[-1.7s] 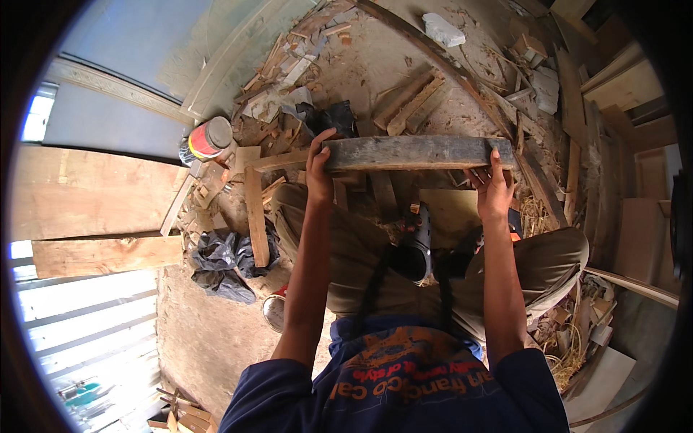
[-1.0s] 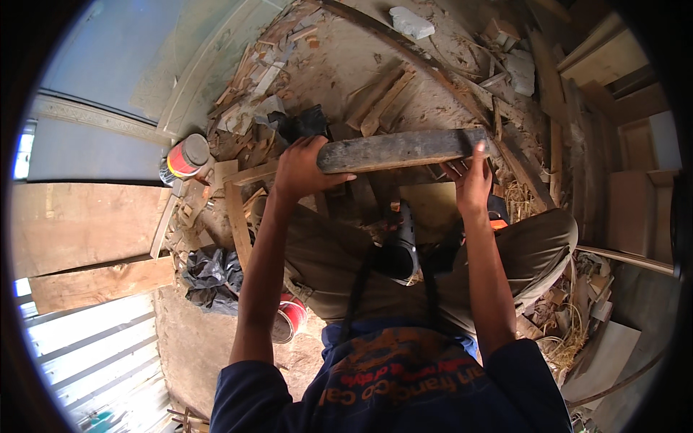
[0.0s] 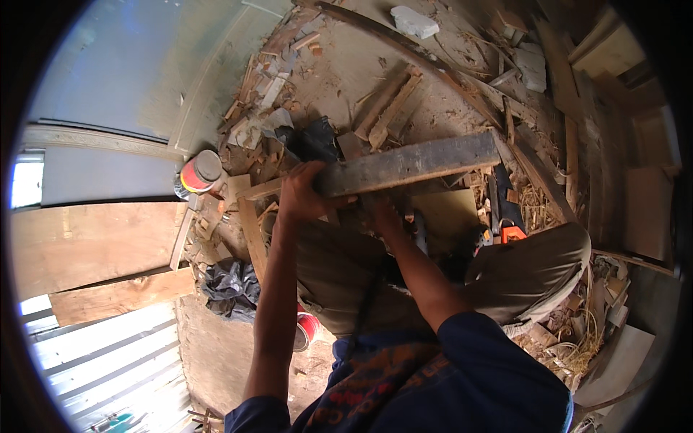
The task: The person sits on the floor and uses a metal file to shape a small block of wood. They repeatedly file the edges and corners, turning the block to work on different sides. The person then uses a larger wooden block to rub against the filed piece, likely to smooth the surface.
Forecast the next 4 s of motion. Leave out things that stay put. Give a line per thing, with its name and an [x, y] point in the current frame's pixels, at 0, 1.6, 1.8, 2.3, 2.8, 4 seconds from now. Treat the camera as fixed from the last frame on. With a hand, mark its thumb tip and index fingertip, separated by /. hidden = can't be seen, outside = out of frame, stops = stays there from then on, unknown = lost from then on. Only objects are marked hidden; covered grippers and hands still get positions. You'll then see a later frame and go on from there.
dark gray-faced wooden beam: [407, 163] [318, 74] [319, 83] [290, 131] [335, 140] [318, 173]
brown wooden beam with orange mark: [371, 206] [523, 198] [490, 149] [491, 190] [481, 207] [427, 238]
left hand: [349, 200]/[326, 166] [282, 142]/[322, 144] [292, 150]/[335, 146] [278, 181]/[314, 127] [363, 177]/[336, 122] [339, 212]/[333, 128]
right hand: [367, 215]/[376, 205] [496, 249]/[482, 207] [471, 219]/[507, 185] [462, 264]/[485, 213] [457, 267]/[478, 216] [436, 290]/[453, 240]

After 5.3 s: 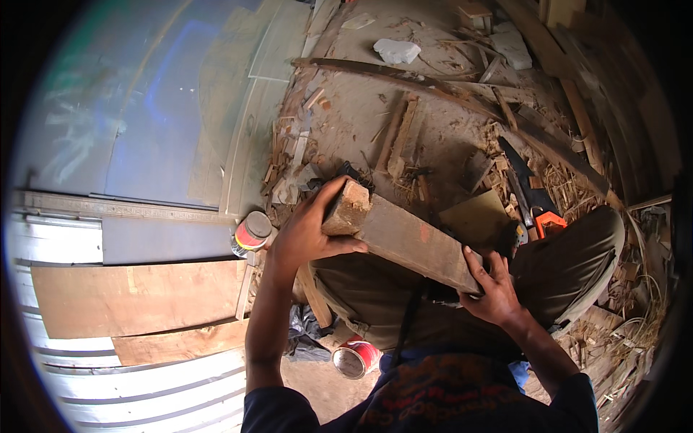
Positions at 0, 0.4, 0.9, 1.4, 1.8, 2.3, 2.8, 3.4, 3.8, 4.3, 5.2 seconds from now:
dark gray-faced wooden beam: [330, 216] [338, 206] [322, 175] [389, 189] [385, 211] [400, 218] stops
brown wooden beam with orange mark: [412, 242] [417, 228] [442, 173] [465, 193] [469, 200] [475, 211] [469, 212] [474, 216] [476, 213] [483, 214] [485, 209]
left hand: [365, 251]/[345, 176] [377, 237]/[349, 159] [427, 181]/[398, 109] [461, 200]/[450, 151] [462, 211]/[453, 164] [459, 220]/[458, 174] [445, 224]/[453, 173] [451, 232]/[457, 178] [453, 224]/[465, 181] [469, 233]/[469, 184] [463, 233]/[469, 176]
right hand: [465, 294]/[465, 249] [460, 281]/[469, 240] [457, 226]/[470, 181] [462, 227]/[470, 189] [479, 171]/[468, 165] [456, 219]/[482, 185] [445, 225]/[467, 181] [453, 239]/[461, 185] [459, 210]/[468, 181] [516, 201]/[471, 189] [478, 200]/[474, 188]

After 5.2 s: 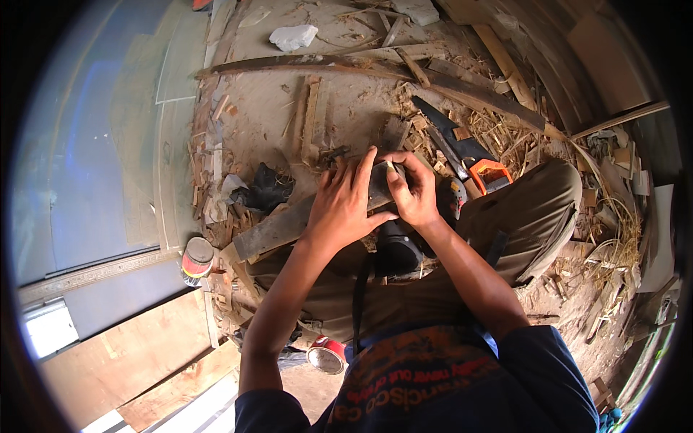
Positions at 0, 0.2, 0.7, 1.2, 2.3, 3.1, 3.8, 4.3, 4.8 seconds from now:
brown wooden beam with orange mark: [400, 180] [396, 182] [407, 185] [418, 188] [409, 187] [415, 192] [398, 202] [397, 202] [408, 197]
handsaw with orange handle: [465, 148] [465, 148] [465, 148] [465, 148] [456, 143] [464, 138] [481, 300] [522, 299] [491, 148]
left hand: [384, 210]/[371, 150] [376, 214]/[357, 166] [390, 207]/[369, 167] [394, 208]/[376, 167] [378, 214]/[362, 173] [387, 186]/[375, 169] [376, 180]/[369, 162] [374, 176]/[355, 160] [375, 178]/[355, 169]
right hand: [389, 173]/[383, 160] [386, 177]/[380, 165] [391, 213]/[389, 157] [407, 212]/[405, 158] [472, 172]/[477, 173] [479, 161]/[487, 158] [512, 338]/[493, 333] [550, 317]/[539, 312] [501, 172]/[510, 164]

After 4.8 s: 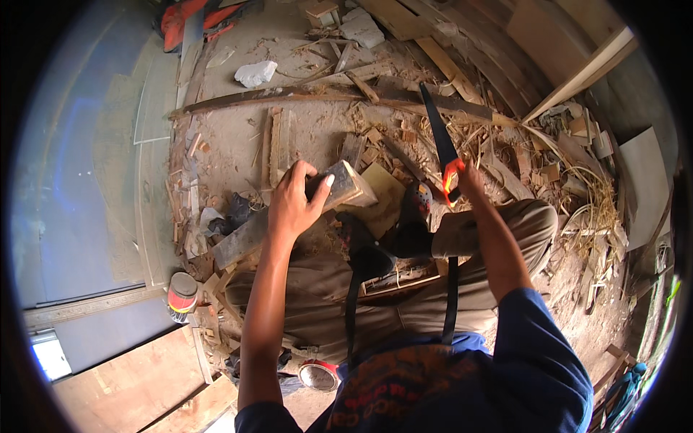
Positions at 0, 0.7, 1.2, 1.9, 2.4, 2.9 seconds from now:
left hand: [330, 180]/[312, 175] [348, 213]/[327, 175] [334, 216]/[325, 184] [336, 214]/[328, 182] [349, 209]/[333, 175] [334, 190]/[329, 176]
right hand: [458, 167]/[465, 158] [349, 222]/[344, 167] [348, 222]/[341, 172] [350, 221]/[341, 171] [423, 193]/[430, 181] [432, 196]/[434, 186]

